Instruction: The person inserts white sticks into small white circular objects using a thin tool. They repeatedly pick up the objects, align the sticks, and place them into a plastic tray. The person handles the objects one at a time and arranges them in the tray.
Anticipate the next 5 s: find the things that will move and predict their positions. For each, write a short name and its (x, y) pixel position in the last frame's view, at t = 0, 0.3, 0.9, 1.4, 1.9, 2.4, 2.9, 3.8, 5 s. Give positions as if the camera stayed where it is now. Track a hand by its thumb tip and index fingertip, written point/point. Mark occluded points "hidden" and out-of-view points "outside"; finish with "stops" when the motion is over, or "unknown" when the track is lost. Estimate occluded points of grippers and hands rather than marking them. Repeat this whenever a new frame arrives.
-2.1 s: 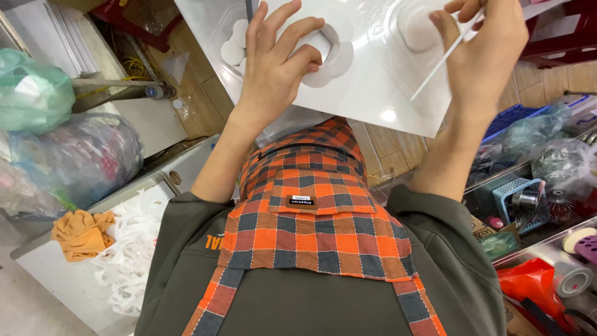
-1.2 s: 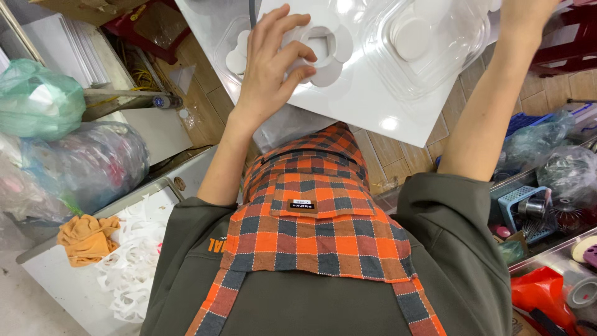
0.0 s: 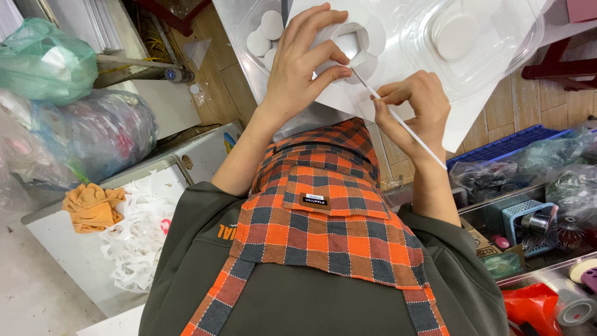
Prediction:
thin white-handled brush: (396, 117) (431, 125) (494, 58) (465, 94) (394, 69) (391, 69) (380, 77) (452, 90) (508, 71)
white paper flower ring: (349, 45) (351, 49) (357, 41) (351, 48) (346, 45) (345, 48) (346, 50) (362, 58) (363, 66)
white paper disc: hidden hidden (466, 40) (430, 79) (352, 77) (351, 80) (348, 78) hidden hidden
left hand: (350, 74)/(337, 64) (348, 75)/(339, 67) (348, 64)/(349, 48) (341, 65)/(340, 57) (349, 64)/(341, 58) (352, 71)/(344, 65) (351, 73)/(343, 67) (354, 76)/(346, 73) (368, 80)/(363, 49)
right hand: (379, 97)/(393, 100) (420, 83)/(427, 86) (460, 55)/(490, 37) (413, 82)/(458, 61) (345, 91)/(391, 59) (343, 90)/(386, 58) (362, 67)/(373, 73) (421, 64)/(439, 57) (465, 43)/(496, 47)

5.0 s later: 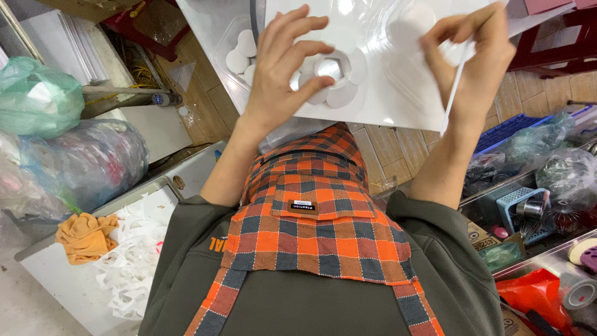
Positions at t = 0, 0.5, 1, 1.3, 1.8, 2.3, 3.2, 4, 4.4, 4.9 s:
thin white-handled brush: (462, 63) (463, 64) (465, 65) (392, 130) (384, 139) (379, 116) (396, 95) (374, 103) (378, 104) (369, 102)
white paper flower ring: (328, 71) (335, 71) (331, 71) (334, 64) (337, 66) (334, 64) (331, 54) (326, 63) (331, 65) (334, 68)
white paper disc: hidden hidden hidden (308, 96) (312, 98) (334, 104) (347, 98) (323, 94) (327, 95) (331, 99)
left hand: (336, 84)/(326, 56) (309, 72)/(304, 80) (313, 79)/(325, 69) (315, 74)/(326, 65) (317, 77)/(324, 74) (339, 96)/(331, 94) (322, 81)/(325, 74) (313, 73)/(314, 67) (320, 83)/(322, 74) (331, 92)/(327, 84)

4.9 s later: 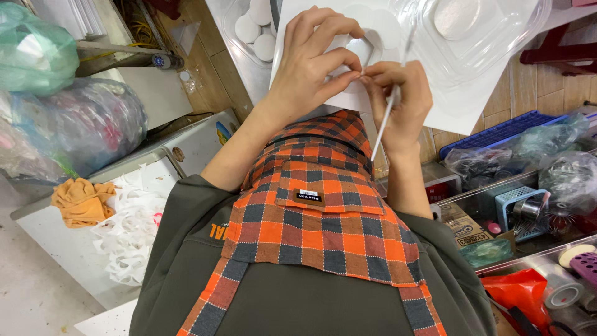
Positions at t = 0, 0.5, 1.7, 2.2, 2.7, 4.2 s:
thin white-handled brush: (393, 93) (394, 87) (490, 45) (498, 51) (507, 59) (399, 90)
white paper flower ring: (359, 51) (359, 54) (350, 45) (357, 48) (350, 52) (339, 34)
white paper disc: hidden hidden hidden (343, 99) (334, 90) (351, 82)
left hand: (352, 78)/(349, 69) (351, 79)/(342, 68) (365, 73)/(357, 45) (341, 81)/(333, 83) (324, 71)/(332, 67) (332, 57)/(328, 46)
right hand: (365, 74)/(382, 79) (370, 75)/(385, 87) (458, 12)/(498, 17) unknown

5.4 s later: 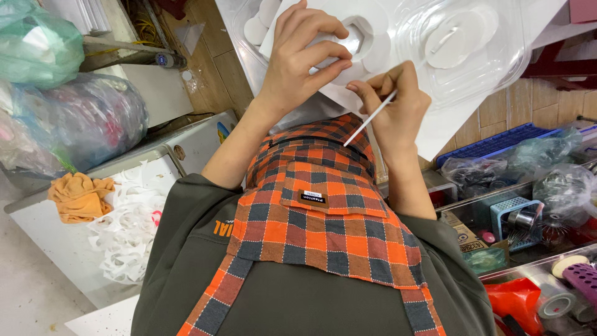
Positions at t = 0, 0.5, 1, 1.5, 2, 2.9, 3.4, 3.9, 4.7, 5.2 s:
thin white-handled brush: (396, 91) (391, 65) (386, 68) (446, 122) (420, 120) (411, 115) (397, 85) (398, 82) (397, 96) (399, 101)
white paper flower ring: (351, 39) (347, 42) (345, 45) (347, 42) (352, 37) (319, 31) (331, 41) (341, 52) (340, 39) (326, 35)
left hand: (347, 64)/(341, 55) (347, 64)/(339, 56) (342, 63)/(341, 58) (348, 64)/(338, 55) (374, 60)/(380, 14) (280, 4)/outside outside outside/(377, 9) (290, 5)/outside (332, 77)/(342, 24)
right hand: (353, 77)/(383, 87) (356, 62)/(363, 58) (358, 66)/(363, 66) (409, 98)/(421, 97) (388, 97)/(396, 98) (379, 90)/(388, 91) (360, 68)/(379, 51) (365, 65)/(392, 40) (356, 76)/(380, 65) (369, 78)/(382, 70)

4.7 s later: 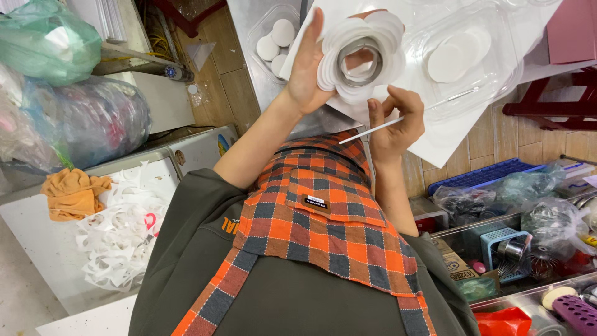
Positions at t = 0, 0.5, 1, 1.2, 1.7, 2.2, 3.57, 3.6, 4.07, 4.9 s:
thin white-handled brush: (406, 117) (408, 121) (405, 88) (407, 90) (401, 87) (391, 81) (466, 132) (468, 134) (458, 157) (440, 153)
white paper flower ring: (360, 61) (347, 57) (349, 52) (350, 51) (346, 53) (347, 55) (349, 66) (350, 67) (359, 75) (374, 90)
white paper disc: hidden (355, 76) (357, 83) (360, 72) (356, 66) (350, 62) hidden hidden hidden hidden
overlapping white paper petal piece: hidden hidden hidden hidden hidden hidden (426, 100) (429, 101) (399, 139) hidden
left hand: (321, 27)/(377, 13) (349, 94)/(363, 48) (341, 92)/(351, 77) (345, 79)/(347, 73) (355, 63)/(356, 51) (347, 58)/(350, 51) (356, 80)/(348, 80) (356, 80)/(349, 79) (358, 84)/(346, 81) (370, 108)/(363, 103)
right hand: (369, 96)/(392, 88) (382, 99)/(394, 92) (380, 76)/(383, 60) (380, 77)/(385, 62) (358, 82)/(376, 74) (347, 78)/(369, 76) (442, 104)/(446, 109) (445, 105)/(449, 109) (414, 139)/(416, 138) (434, 126)/(436, 126)

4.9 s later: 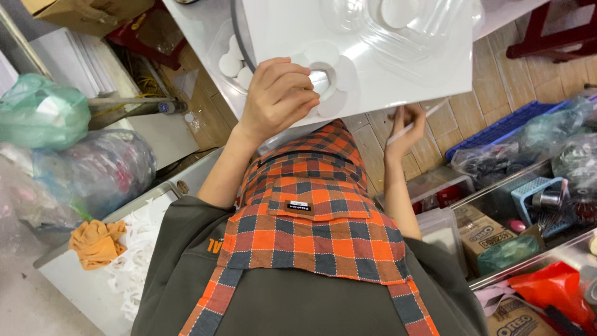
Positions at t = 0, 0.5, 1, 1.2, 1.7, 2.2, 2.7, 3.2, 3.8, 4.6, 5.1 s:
thin white-handled brush: (418, 121) (518, 103) (428, 9) (431, 4) (453, 10) (412, 74) hidden hidden (348, 134) (366, 81) (363, 75)
white paper flower ring: (318, 81) (321, 83) (321, 83) (310, 81) (305, 80) (309, 69) (309, 61) stops
white paper disc: hidden hidden hidden hidden (413, 13) (372, 67) (302, 89) (293, 91) (296, 83) (320, 91) (318, 88)
left hand: (318, 100)/(308, 98) (309, 91)/(303, 91) (291, 76)/(283, 84) (302, 89)/(296, 82) (306, 106)/(293, 95) (306, 96)/(297, 76) (293, 82)/(287, 88) (278, 79)/(291, 82) (278, 77)/(300, 72) (311, 85)/(299, 97) (308, 81)/(298, 92)
right hand: (404, 96)/(406, 96) (567, 51)/(549, 49) (398, 27)/outside (403, 24)/outside (421, 16)/(441, 6) (377, 51)/(388, 17) unknown

